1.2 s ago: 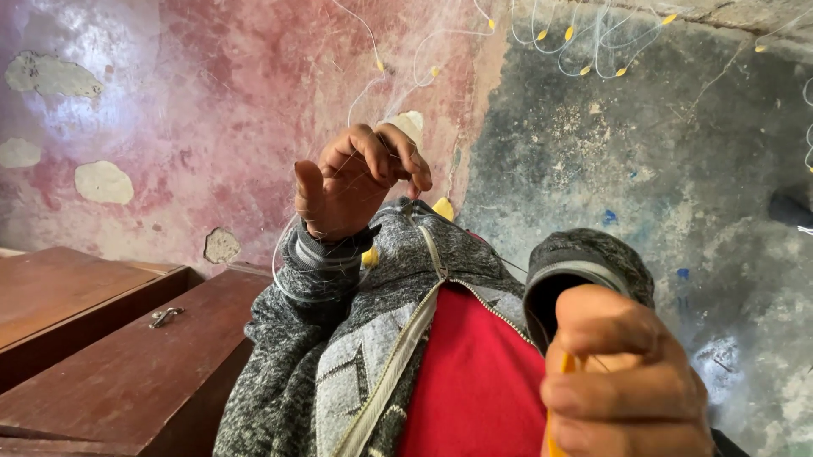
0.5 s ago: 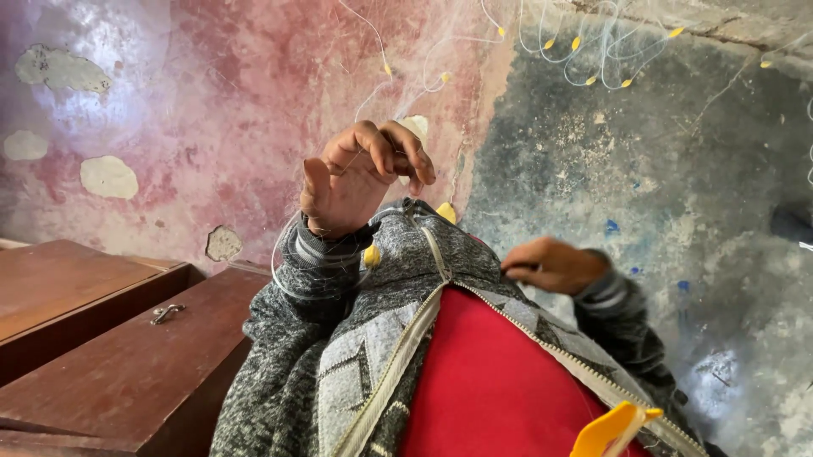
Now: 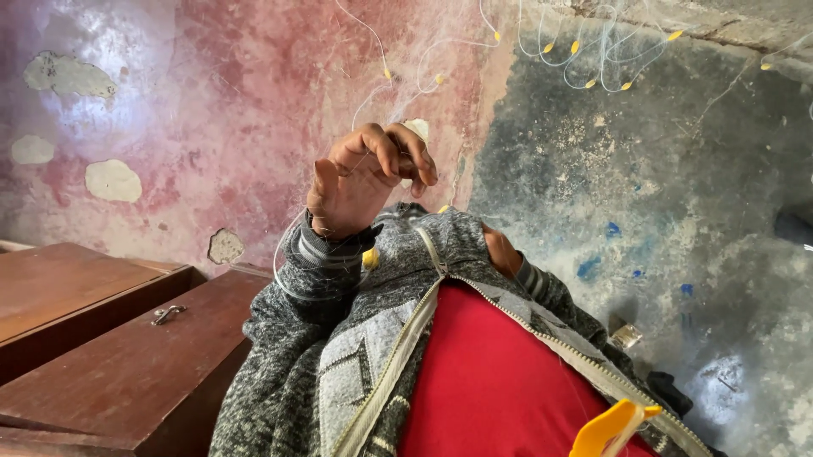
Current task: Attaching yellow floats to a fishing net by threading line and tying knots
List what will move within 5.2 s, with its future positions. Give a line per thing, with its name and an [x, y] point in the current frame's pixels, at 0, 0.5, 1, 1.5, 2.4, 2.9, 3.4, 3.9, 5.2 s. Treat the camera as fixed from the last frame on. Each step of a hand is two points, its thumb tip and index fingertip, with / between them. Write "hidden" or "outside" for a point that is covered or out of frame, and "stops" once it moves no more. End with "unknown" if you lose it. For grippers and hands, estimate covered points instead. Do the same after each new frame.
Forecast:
black-handled scissors: hidden hidden hidden hidden [493, 291] [467, 162] [428, 129] [425, 130] [511, 266]
clear fishing net with yellow floats: [401, 99] [396, 102] [390, 100] [391, 106] [404, 97] [401, 96] [380, 100] [375, 100] [386, 80]
left hand: [311, 170]/[390, 173] [311, 158]/[393, 164] [307, 155]/[390, 167] [299, 158]/[386, 177] [281, 123]/[357, 143] [290, 124]/[366, 147] [287, 130]/[364, 151] [284, 130]/[362, 151] [300, 108]/[376, 133]
right hand: [466, 239]/[458, 225] [496, 257]/[498, 253] [494, 252]/[486, 252] [530, 244]/[522, 238] [506, 300]/[467, 284] [463, 189]/[469, 141] [441, 154]/[430, 112] [433, 153]/[424, 114] [509, 284]/[483, 265]

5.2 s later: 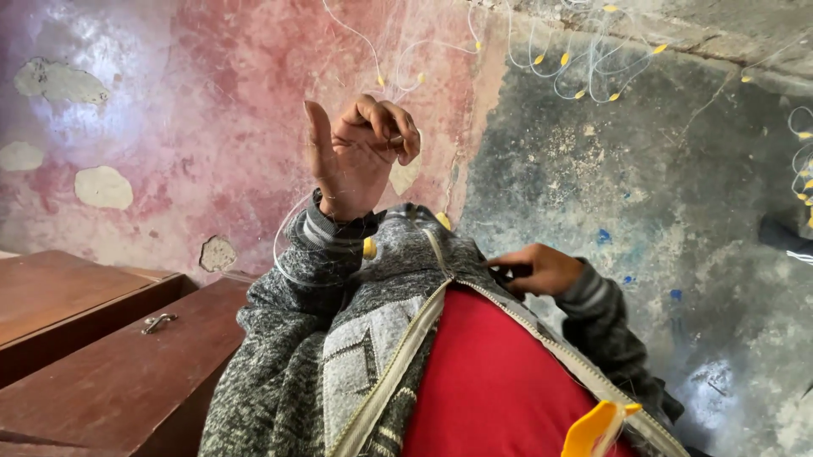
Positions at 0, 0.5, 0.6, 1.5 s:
clear fishing net with yellow floats: [391, 84] [380, 84] [373, 82] [387, 81]
right hand: [507, 287]/[481, 269] [502, 277]/[478, 260] [511, 288]/[489, 272] [518, 287]/[499, 272]

